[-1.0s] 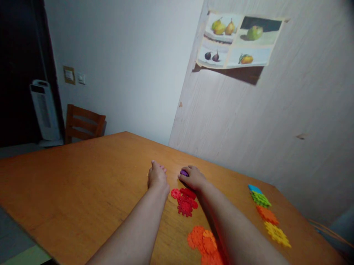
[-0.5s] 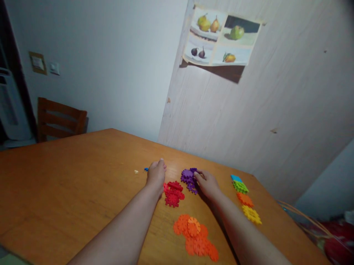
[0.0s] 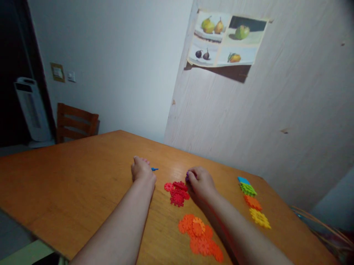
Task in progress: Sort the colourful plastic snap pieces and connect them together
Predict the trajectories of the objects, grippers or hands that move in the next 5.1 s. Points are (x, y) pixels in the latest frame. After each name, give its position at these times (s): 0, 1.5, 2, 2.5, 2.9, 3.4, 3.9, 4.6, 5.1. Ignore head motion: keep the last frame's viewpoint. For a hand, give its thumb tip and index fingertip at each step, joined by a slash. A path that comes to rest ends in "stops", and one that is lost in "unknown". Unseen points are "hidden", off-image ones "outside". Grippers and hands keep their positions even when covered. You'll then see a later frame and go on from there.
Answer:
small blue plastic piece: (154, 169) hidden hidden (251, 182) stops
left hand: (137, 158)/(144, 158) (168, 159)/(168, 162) (171, 160)/(170, 163) (171, 160)/(170, 164) (174, 162)/(174, 166) (185, 171)/(183, 175) (200, 173)/(198, 172) (199, 174)/(198, 173) (202, 172)/(200, 171)

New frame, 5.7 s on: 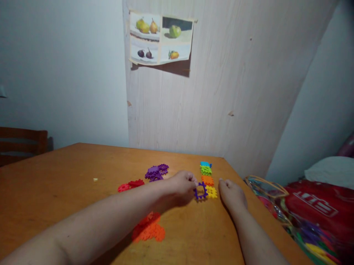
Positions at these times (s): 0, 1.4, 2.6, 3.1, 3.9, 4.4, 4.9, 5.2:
dark purple square frame: (201, 191) (217, 220) (217, 220) (217, 220) hidden hidden hidden hidden
solid purple square tile: (153, 170) (154, 169) (208, 204) (213, 208) (215, 212) stops
left hand: (197, 186)/(195, 190) (150, 173)/(153, 167) (207, 217)/(206, 206) (213, 222)/(211, 209) (154, 168)/(156, 163) (156, 177)/(157, 176) (157, 177)/(159, 175) (159, 176)/(158, 175)

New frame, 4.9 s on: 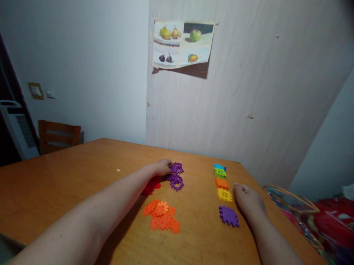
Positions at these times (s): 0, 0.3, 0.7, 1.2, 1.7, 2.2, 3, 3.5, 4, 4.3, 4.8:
purple four-hole square piece: hidden hidden hidden hidden hidden hidden (209, 187) (208, 192) (205, 188) (200, 192) (212, 192)
solid purple toothed piece: (176, 167) (176, 167) (176, 167) (183, 171) (191, 180) (190, 179) (198, 180) (182, 177) (177, 178) (174, 179) (174, 179)
left hand: (170, 174)/(172, 172) (172, 173)/(171, 172) (174, 174)/(171, 171) (184, 177)/(180, 173) (192, 185)/(187, 187) (190, 174)/(185, 181) (195, 172)/(193, 182) (183, 170)/(178, 179) (191, 172)/(190, 182) (197, 191)/(194, 197) (190, 184)/(187, 191)
right hand: (236, 184)/(238, 198) (235, 184)/(238, 198) (236, 184)/(237, 196) (236, 184)/(237, 197) (236, 184)/(238, 197) (236, 184)/(238, 197) (207, 189)/(204, 185) (208, 188)/(209, 193) (205, 188)/(204, 189) (200, 194)/(198, 187) (211, 201)/(208, 185)

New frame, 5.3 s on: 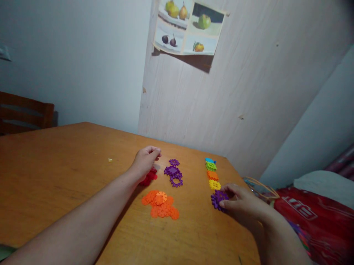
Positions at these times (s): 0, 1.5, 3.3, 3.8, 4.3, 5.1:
solid purple toothed piece: (173, 171) (173, 171) (240, 218) (225, 200) (218, 200) (217, 201)
left hand: (161, 150)/(160, 155) (152, 153)/(151, 158) (151, 153)/(151, 157) (151, 153)/(151, 158) (151, 154)/(151, 158) (155, 156)/(154, 161)
right hand: (223, 204)/(221, 197) (184, 183)/(183, 179) (246, 227)/(240, 209) (230, 208)/(226, 194) (225, 205)/(222, 190) (172, 184)/(177, 182)

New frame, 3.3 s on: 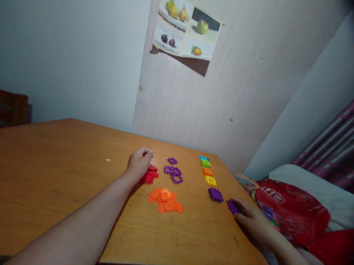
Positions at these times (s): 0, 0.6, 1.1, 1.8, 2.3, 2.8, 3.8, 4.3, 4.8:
solid purple toothed piece: (233, 207) (222, 192) (215, 193) (216, 193) (216, 193) (216, 193) hidden hidden hidden
purple toothed ring: (176, 178) (176, 178) (176, 178) (176, 179) (187, 182) (184, 184) (216, 192) stops
right hand: (237, 214)/(231, 200) (225, 199)/(220, 187) (221, 197)/(217, 185) (172, 181)/(177, 179) (192, 177)/(190, 178) (186, 189)/(183, 180) (221, 198)/(215, 187) unknown

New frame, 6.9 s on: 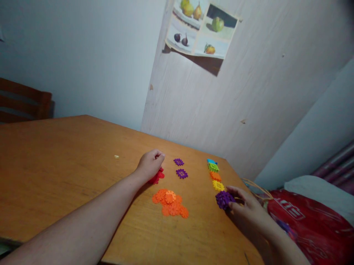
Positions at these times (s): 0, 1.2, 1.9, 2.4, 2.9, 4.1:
purple lattice square piece: (181, 174) (182, 170) (176, 172) (213, 186) (231, 197) (224, 197)
left hand: (165, 156)/(162, 160) (170, 162)/(168, 167) (176, 171)/(176, 171) (182, 174)/(178, 177) (179, 171)/(175, 174) (169, 161)/(168, 164)
right hand: (230, 203)/(225, 190) (187, 171)/(185, 176) (181, 182)/(182, 164) (212, 194)/(211, 177) (235, 204)/(229, 192) (176, 164)/(179, 162)

